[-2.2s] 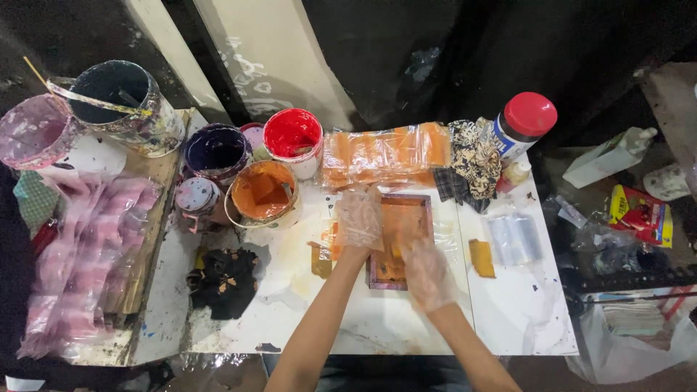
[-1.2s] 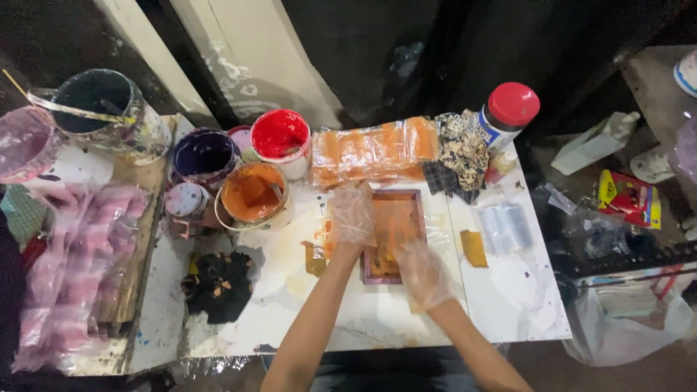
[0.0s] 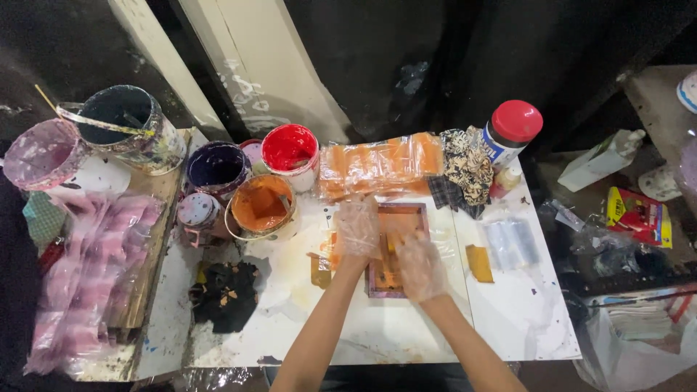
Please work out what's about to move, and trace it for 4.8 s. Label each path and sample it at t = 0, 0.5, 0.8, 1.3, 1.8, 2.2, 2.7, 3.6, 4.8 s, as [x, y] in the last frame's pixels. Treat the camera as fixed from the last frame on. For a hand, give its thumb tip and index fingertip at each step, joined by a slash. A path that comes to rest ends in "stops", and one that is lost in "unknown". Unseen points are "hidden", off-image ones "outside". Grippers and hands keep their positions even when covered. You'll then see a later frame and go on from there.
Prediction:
small yellow squeegee: [393, 245] [396, 225] [395, 256] [397, 223] [404, 272] [393, 218] [399, 273] stops
right hand: [401, 254]/[392, 251] [406, 237]/[391, 231] [410, 268]/[402, 265] [411, 236]/[406, 242] [415, 284]/[407, 285] [396, 225]/[390, 226] [413, 284]/[404, 278] [407, 282]/[402, 280] [416, 283]/[403, 271]

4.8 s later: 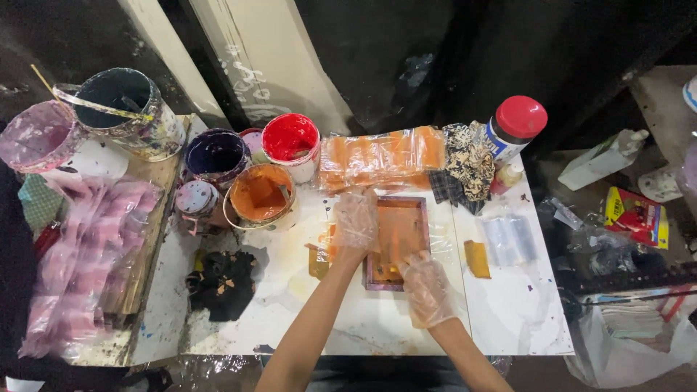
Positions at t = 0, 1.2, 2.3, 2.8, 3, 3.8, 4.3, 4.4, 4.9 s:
wooden screen-printing frame with orange ink: [396, 243] [396, 243] [396, 243] [396, 243] [396, 243] [397, 244] [398, 244] [398, 242] [426, 234]
small yellow squeegee: [399, 268] [396, 262] [402, 244] [397, 206] [398, 207] [398, 207] [398, 207] [398, 207] [429, 196]
left hand: [366, 202]/[370, 204] [373, 202]/[370, 203] [372, 202]/[373, 204] [373, 207]/[375, 187] [370, 209]/[374, 192] [319, 230]/[322, 228] [322, 235]/[320, 227] stops
right hand: [415, 278]/[402, 265] [405, 264]/[401, 261] [415, 251]/[416, 243] [405, 199]/[401, 194] [415, 206]/[413, 200] [423, 237]/[428, 235] [423, 234]/[426, 231] [423, 236]/[426, 232] [452, 232]/[456, 226]

